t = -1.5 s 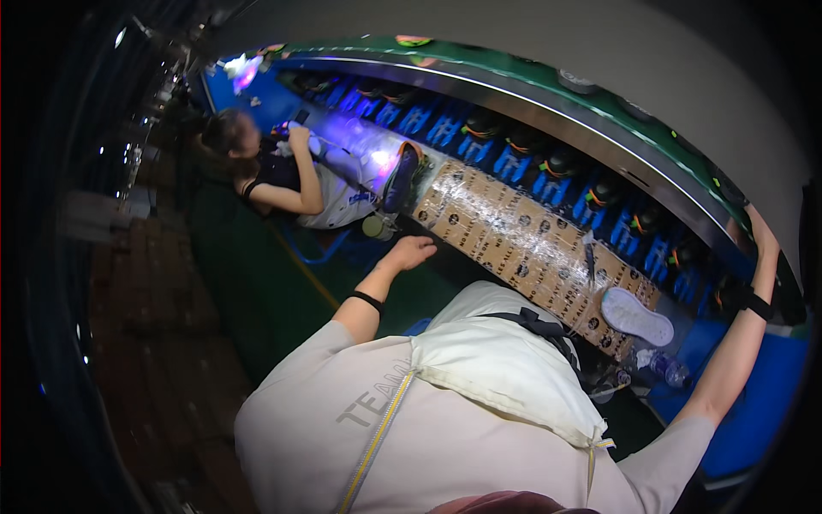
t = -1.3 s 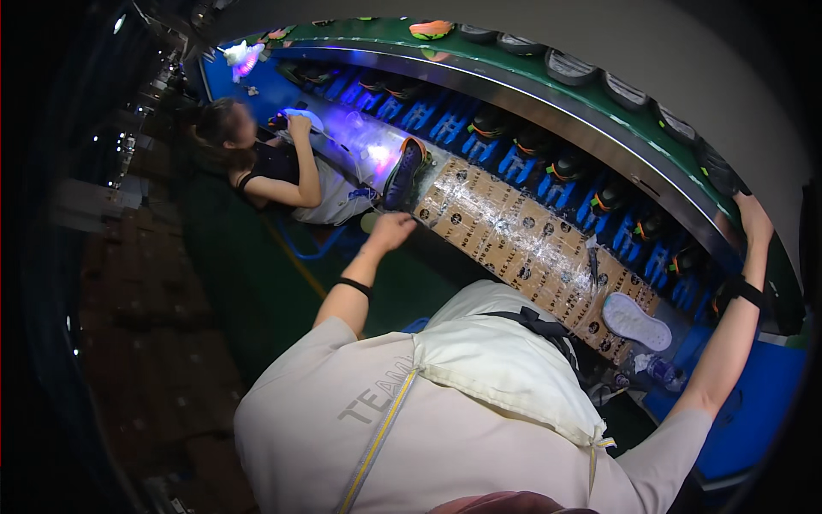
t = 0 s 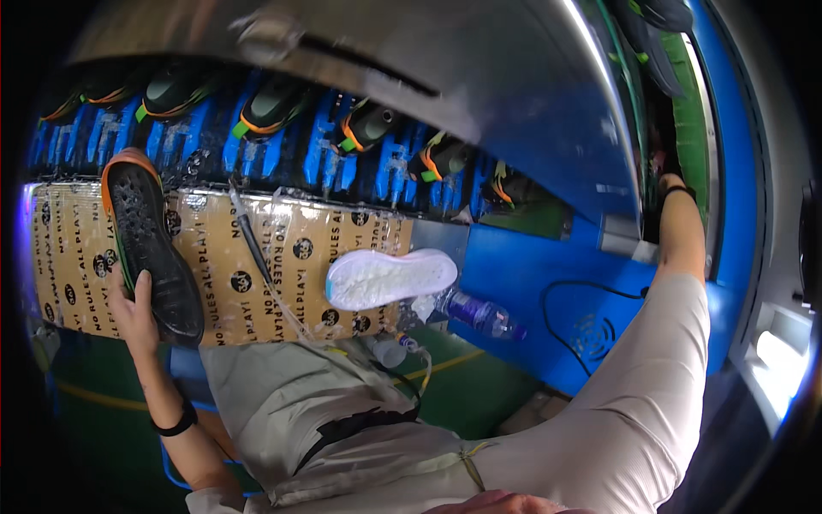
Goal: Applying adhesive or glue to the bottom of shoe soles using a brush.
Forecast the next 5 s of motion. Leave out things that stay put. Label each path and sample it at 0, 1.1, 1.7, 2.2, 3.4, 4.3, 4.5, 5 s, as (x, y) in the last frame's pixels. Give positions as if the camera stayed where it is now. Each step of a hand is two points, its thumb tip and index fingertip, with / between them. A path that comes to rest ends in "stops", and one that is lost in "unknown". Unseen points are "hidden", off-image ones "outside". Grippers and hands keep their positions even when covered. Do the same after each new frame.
black sole with orange heel: (152, 247) hidden (158, 248) (172, 249) (271, 413) (612, 324) (391, 415) (296, 441)
black sole with orange heel: hidden hidden (655, 111) (672, 124) hidden (574, 400) (607, 341) (660, 184)
left hand: (137, 266)/(132, 248) (139, 275)/(137, 252) (149, 257)/(155, 237) (158, 254)/(162, 246) (218, 388)/(207, 341) (523, 349)/(512, 331) (314, 383)/(270, 378) (204, 392)/(201, 395)
right hand: (666, 185)/(665, 174) (668, 140)/(670, 137) (653, 133)/(653, 130) (642, 157)/(694, 161) (658, 180)/(691, 172) (560, 415)/(583, 385) (587, 383)/(603, 347) (677, 192)/(679, 180)

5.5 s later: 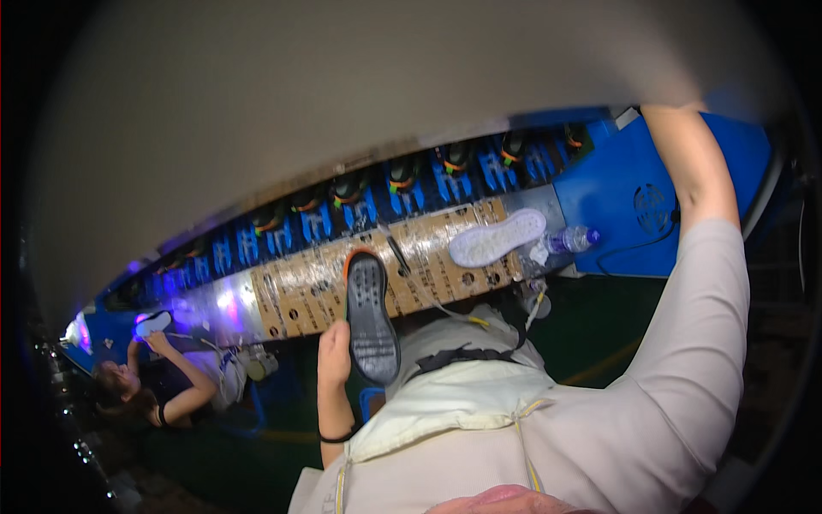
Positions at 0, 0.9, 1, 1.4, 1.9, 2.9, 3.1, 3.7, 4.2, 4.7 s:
black sole with green trim: hidden (599, 18) (594, 2) (591, 13) hidden hidden hidden hidden hidden hidden
left hand: (344, 322)/(351, 337) (459, 252)/(464, 231) (427, 276)/(436, 263) (364, 338)/(371, 330) (362, 357)/(371, 354) (399, 398)/(399, 402) (393, 398)/(393, 402) (387, 399)/(388, 403) (390, 393)/(393, 398) (380, 377)/(378, 378)
right hand: (576, 44)/(576, 29) (593, 43)/(609, 12) (594, 26)/(610, 5) (590, 12)/outside outside (594, 120)/(597, 116) (598, 119)/(595, 113) (553, 115)/(553, 109) (580, 106)/(579, 102) (536, 122)/(537, 120)

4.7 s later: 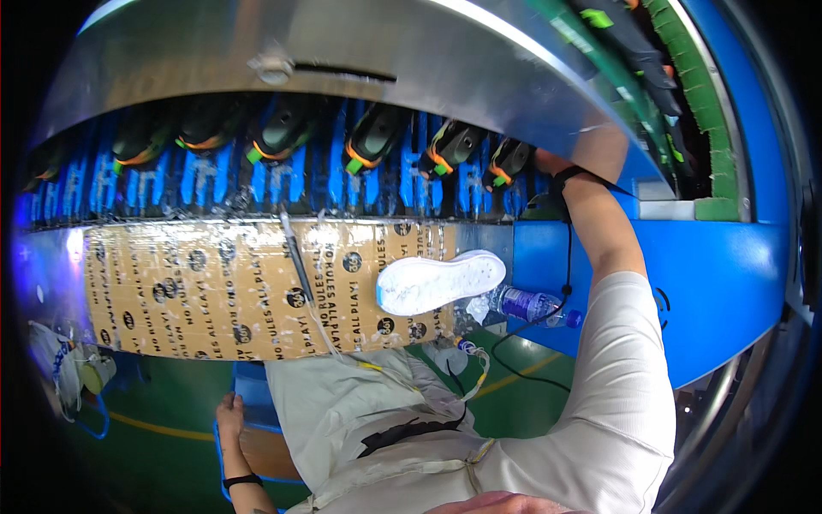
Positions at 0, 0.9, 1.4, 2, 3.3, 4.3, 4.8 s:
black sole with orange heel: hidden (662, 104) (627, 63) (562, 10) outside hidden hidden
left hand: (237, 399)/(234, 396) (236, 410)/(237, 410) (220, 431)/(222, 431) (185, 409)/(188, 408) (166, 432)/(158, 424) unknown
right hand: (528, 151)/(528, 149) (678, 111)/(682, 98) (646, 75)/(641, 58) (550, 22)/outside outside outside unknown

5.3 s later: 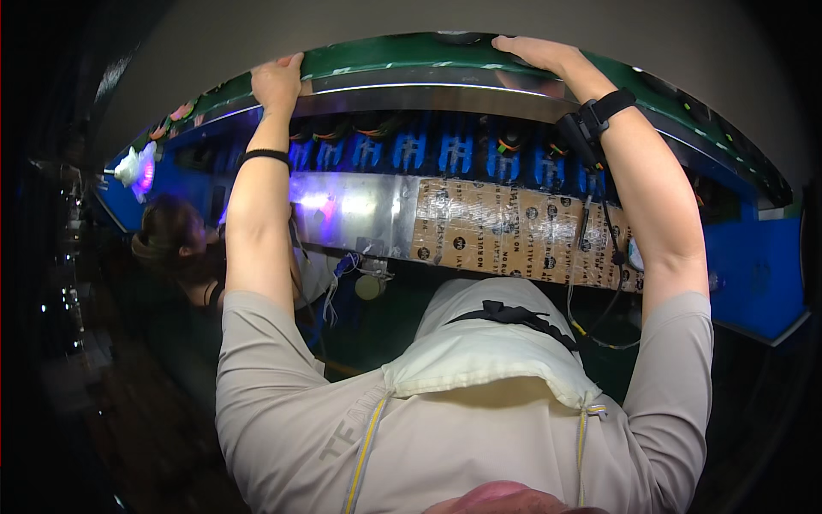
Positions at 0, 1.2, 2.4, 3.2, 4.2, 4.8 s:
black sole with orange heel: hidden (340, 37) (438, 18) (488, 40) stops
black sole with orange heel: hidden (245, 70) (260, 57) (260, 57) hidden (278, 115)
glue brush with feed tube: (584, 222) (584, 222) (584, 222) (541, 236) (613, 203) (633, 211)
left hand: (302, 56)/(279, 62) (267, 70)/(247, 69) (424, 41)/(409, 8) (553, 224)/(551, 231) (209, 173)/(200, 163) (277, 121)/(273, 115)
right hand: (491, 41)/(503, 27) (367, 53)/(384, 17) (593, 294)/(598, 285) (553, 264)/(559, 255) (614, 207)/(608, 189) (637, 211)/(629, 201)

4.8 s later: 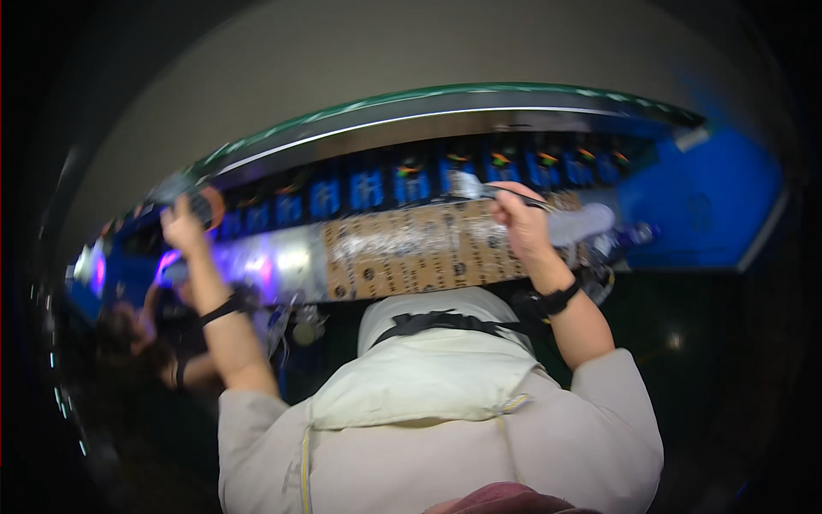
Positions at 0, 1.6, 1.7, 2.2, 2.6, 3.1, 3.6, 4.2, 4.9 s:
black sole with orange heel: (187, 199) (369, 257) (366, 259) (341, 262) (297, 248) (278, 231) (362, 185) (330, 212) (373, 250)
glue brush with feed tube: (507, 194) (353, 236) (352, 246) (359, 246) (370, 300) (377, 276) (386, 242) (420, 249) (396, 209)
left hand: (186, 206)/(183, 201) (312, 253)/(350, 218) (309, 253)/(347, 219) (282, 258)/(315, 217) (251, 257)/(307, 211) (220, 248)/(288, 185) (308, 148)/(358, 142) (289, 193)/(327, 179) (348, 264)/(387, 243)
right hand: (500, 194)/(491, 187) (347, 250)/(335, 232) (350, 256)/(336, 239) (361, 270)/(347, 255) (368, 305)/(350, 291) (376, 283)/(355, 273) (385, 268)/(364, 258) (417, 263)/(397, 252) (380, 220)/(381, 215)

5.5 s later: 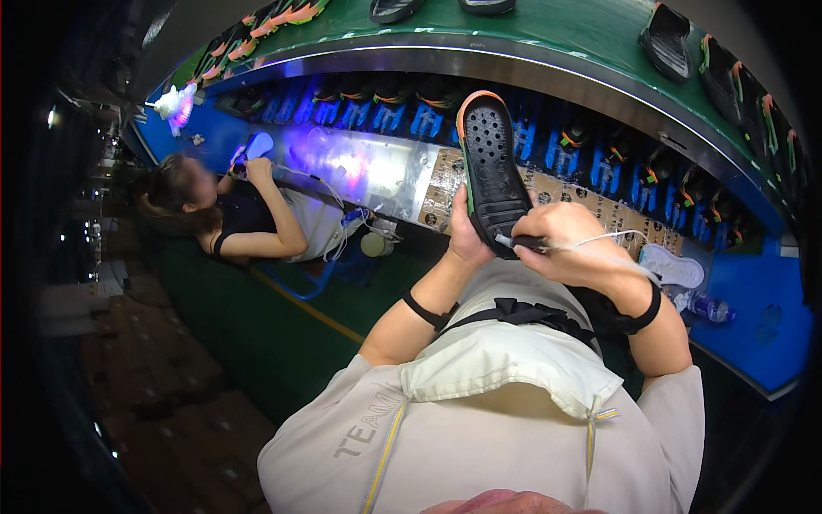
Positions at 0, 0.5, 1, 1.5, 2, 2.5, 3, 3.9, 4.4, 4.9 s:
black sole with orange heel: (493, 173) (492, 181) (479, 155) (446, 140) (475, 133) (537, 152) (517, 174) (414, 191) stops
glue brush with feed tube: (533, 243) (527, 169) (509, 217) (514, 232) (533, 237) (540, 242) (542, 217) (600, 204) (632, 217) (630, 197)
left hand: (461, 181)/(512, 172) (457, 184)/(515, 170) (439, 172)/(496, 155) (406, 158)/(483, 140) (406, 135)/(504, 131) (491, 125)/(529, 139) (486, 156)/(518, 166) (378, 157)/(380, 162) outside (328, 29)/(307, 37)
right hand: (524, 240)/(519, 223) (515, 180)/(513, 153) (502, 216)/(489, 193) (513, 244)/(494, 221) (524, 266)/(509, 237) (537, 267)/(513, 243) (535, 239)/(524, 217) (594, 209)/(591, 196) (623, 219)/(624, 205) (625, 198)/(622, 187)

